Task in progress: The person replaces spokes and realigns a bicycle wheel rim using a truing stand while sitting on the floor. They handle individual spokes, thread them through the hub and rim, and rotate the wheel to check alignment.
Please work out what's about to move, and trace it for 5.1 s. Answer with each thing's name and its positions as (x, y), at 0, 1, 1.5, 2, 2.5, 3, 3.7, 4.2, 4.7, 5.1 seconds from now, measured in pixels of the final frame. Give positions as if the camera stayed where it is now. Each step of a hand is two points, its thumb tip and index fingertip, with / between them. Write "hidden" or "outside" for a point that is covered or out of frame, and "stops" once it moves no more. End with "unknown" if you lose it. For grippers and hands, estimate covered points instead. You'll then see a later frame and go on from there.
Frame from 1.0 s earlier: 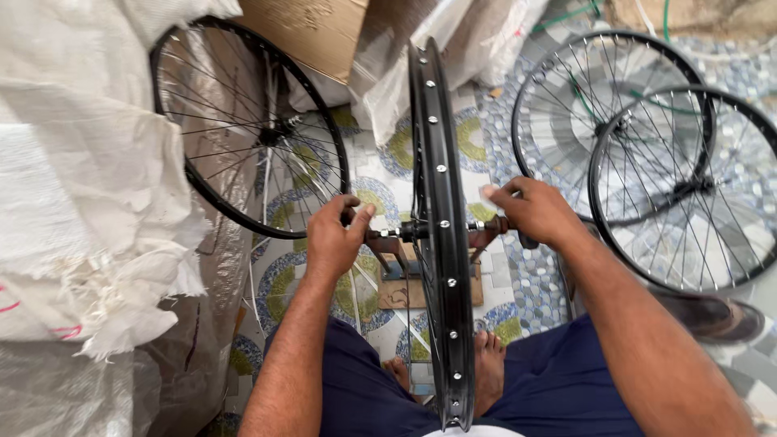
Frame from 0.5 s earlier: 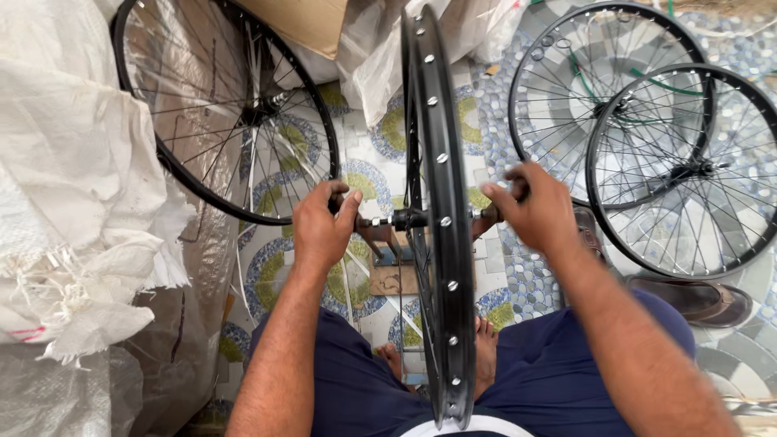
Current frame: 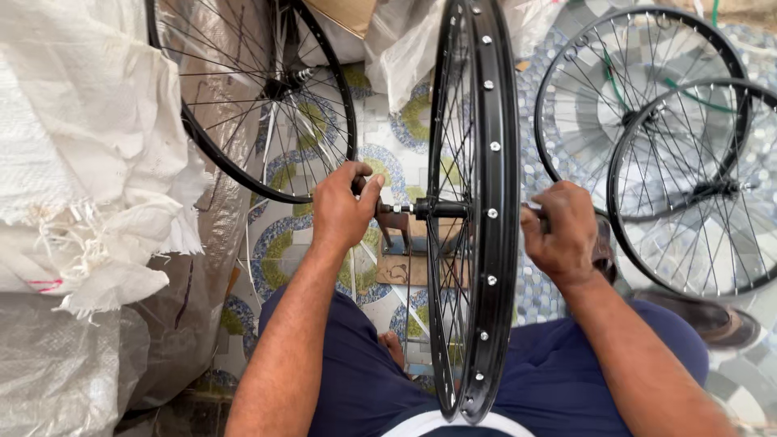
black spoked bicycle wheel: (467, 209) (467, 209) (467, 209) (496, 211) (473, 225) (465, 237) (475, 235) (484, 183) outside (314, 65)
truing stand screw knob: (543, 220) (553, 206) (557, 199) (551, 218) (555, 213) (556, 211) (555, 212) (561, 215) stops
left hand: (380, 178)/(368, 174) (376, 177)/(359, 160) (403, 260)/(395, 233) (550, 243)/(476, 140) (523, 194)/(470, 104) (514, 203)/(457, 111) (531, 219)/(484, 113) (519, 170)/(471, 10) outside (249, 78)/(248, 79)
right hand: (522, 204)/(538, 193) (515, 193)/(532, 180) (531, 208)/(555, 180) (557, 203)/(538, 185) (574, 206)/(557, 180) (573, 209)/(562, 177) (570, 214)/(568, 176) (611, 192)/(597, 174) (767, 255)/outside (672, 271)/(695, 268)

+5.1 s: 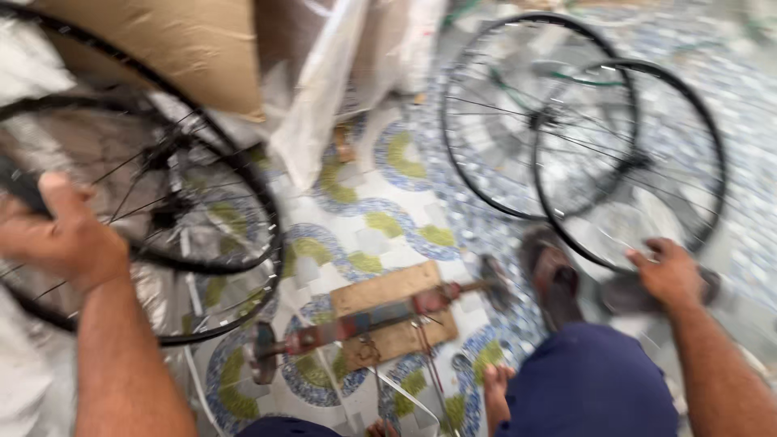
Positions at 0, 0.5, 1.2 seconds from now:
black spoked bicycle wheel: (146, 152) (144, 146) (105, 167)
black spoked bicycle wheel: (631, 164) (548, 182) (598, 228)
left hand: (64, 192)/(67, 191) (91, 158)/(39, 155) (100, 211)/outside
right hand: (625, 248)/(649, 237) (565, 225)/(616, 233) (445, 333)/(448, 336)

